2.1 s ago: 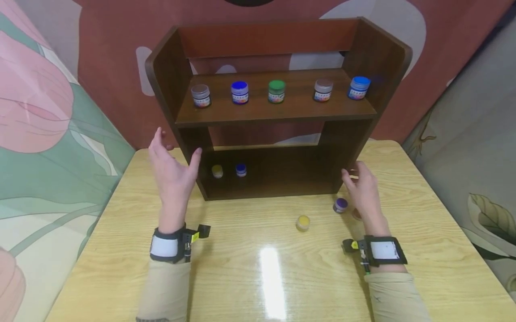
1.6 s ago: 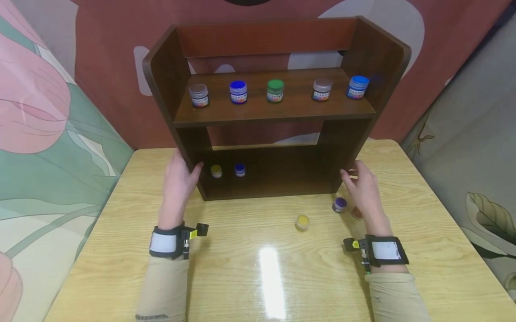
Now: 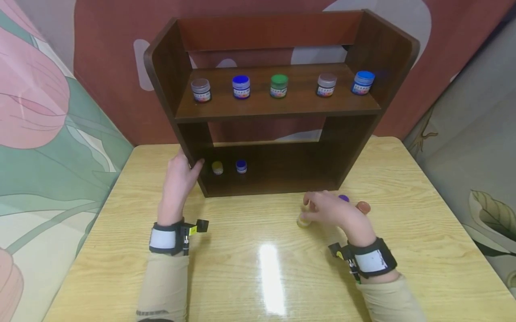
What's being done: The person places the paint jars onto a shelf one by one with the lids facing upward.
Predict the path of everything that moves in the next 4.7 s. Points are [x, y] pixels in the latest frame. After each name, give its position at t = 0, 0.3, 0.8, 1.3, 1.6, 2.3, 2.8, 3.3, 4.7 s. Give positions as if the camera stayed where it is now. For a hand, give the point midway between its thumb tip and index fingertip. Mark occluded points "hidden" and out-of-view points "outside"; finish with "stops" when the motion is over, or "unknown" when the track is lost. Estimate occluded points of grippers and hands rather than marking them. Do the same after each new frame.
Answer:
small yellow-lidded paint jar: [303, 220] [304, 215] [304, 214] [304, 212] [304, 209] stops

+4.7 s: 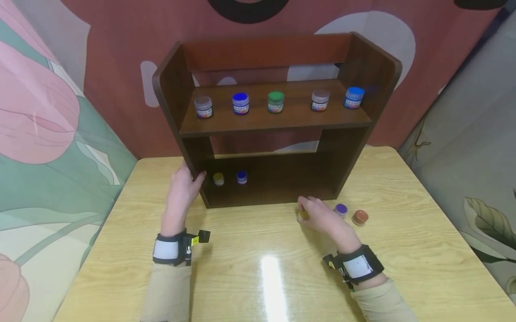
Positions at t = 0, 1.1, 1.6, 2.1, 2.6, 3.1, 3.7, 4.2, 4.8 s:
small yellow-lidded paint jar: [302, 216] [299, 208] [294, 199] [289, 192] [285, 188] [278, 180] [271, 175] stops
right hand: [303, 218] [298, 209] [294, 201] [289, 194] [286, 190] [278, 182] [272, 177] [269, 174] [268, 175]

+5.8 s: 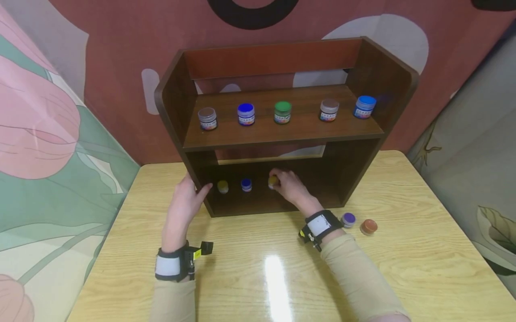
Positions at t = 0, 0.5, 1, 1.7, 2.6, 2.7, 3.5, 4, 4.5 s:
small purple-lidded paint jar: [347, 220] [347, 220] [347, 220] [347, 220] [348, 219] [347, 219] [328, 212] [323, 204] [316, 196]
right hand: [273, 181] [280, 181] [299, 189] [339, 213] [346, 219] [345, 219] [327, 213] [322, 203] [318, 194]

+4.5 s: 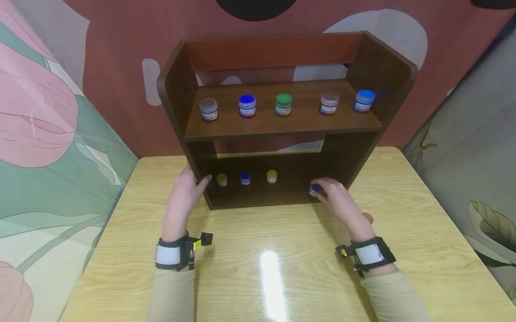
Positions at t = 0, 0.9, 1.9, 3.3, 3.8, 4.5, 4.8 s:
small purple-lidded paint jar: [314, 190] [307, 176] stops
right hand: [316, 188] [308, 175] [305, 172] [304, 173] [307, 170] [316, 191] [321, 198]

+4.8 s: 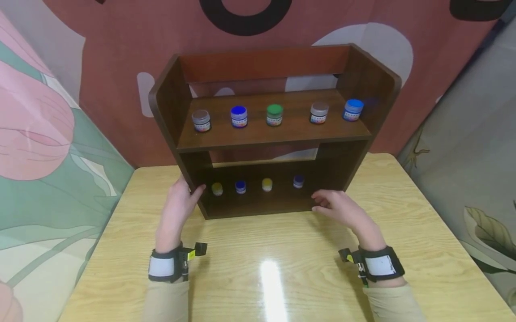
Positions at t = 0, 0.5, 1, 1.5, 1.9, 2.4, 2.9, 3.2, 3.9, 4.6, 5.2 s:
small brown-lidded paint jar: [359, 227] [359, 227] [359, 227] [356, 220] [344, 212] [338, 206] [332, 209] [328, 211] [321, 218] stops
right hand: [316, 205] [333, 214] [355, 223] [356, 224] [343, 216] [334, 207] [331, 213] [325, 214] [321, 221] stops

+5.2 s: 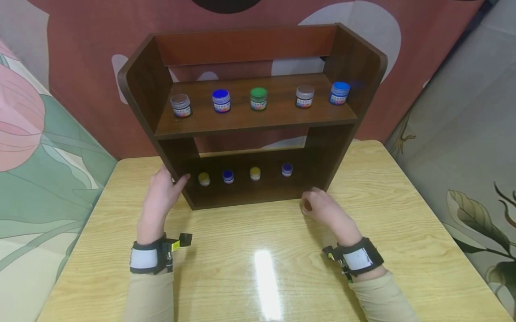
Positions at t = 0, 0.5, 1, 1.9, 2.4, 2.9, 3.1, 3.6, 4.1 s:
small brown-lidded paint jar: [306, 206] [303, 207] [304, 206] [306, 200] [304, 193] [308, 186] [308, 184] [307, 178] [305, 174]
right hand: [309, 209] [302, 208] [303, 208] [304, 201] [304, 192] [309, 182] [310, 180] [309, 176] [309, 174]

